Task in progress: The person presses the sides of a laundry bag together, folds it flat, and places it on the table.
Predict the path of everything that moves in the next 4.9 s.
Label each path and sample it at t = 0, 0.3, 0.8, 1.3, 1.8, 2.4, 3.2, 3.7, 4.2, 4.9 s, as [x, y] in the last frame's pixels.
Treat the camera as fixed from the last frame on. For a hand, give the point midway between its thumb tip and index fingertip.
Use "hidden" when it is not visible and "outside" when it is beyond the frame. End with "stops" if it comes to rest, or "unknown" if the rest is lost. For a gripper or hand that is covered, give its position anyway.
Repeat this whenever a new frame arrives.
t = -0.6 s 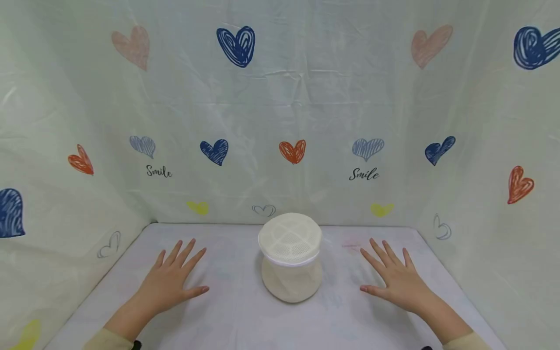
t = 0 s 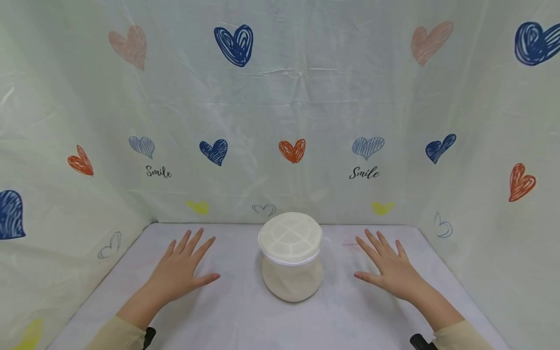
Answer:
left hand: [212, 259] [220, 254] [234, 247] [246, 244] [254, 242] [263, 243] [265, 243] unknown
right hand: [355, 259] [348, 252] [337, 244] [327, 239] [320, 237] [314, 237] stops

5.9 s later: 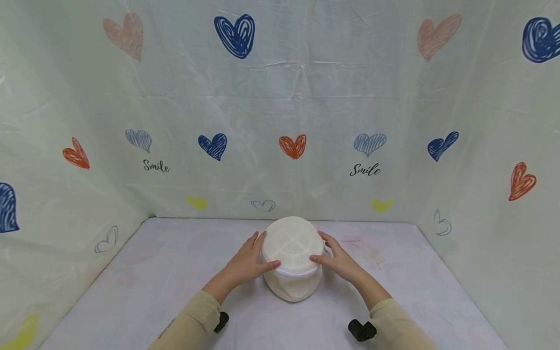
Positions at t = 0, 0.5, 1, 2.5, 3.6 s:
right hand: [313, 245] [312, 249] [311, 253] [312, 261] [313, 264]

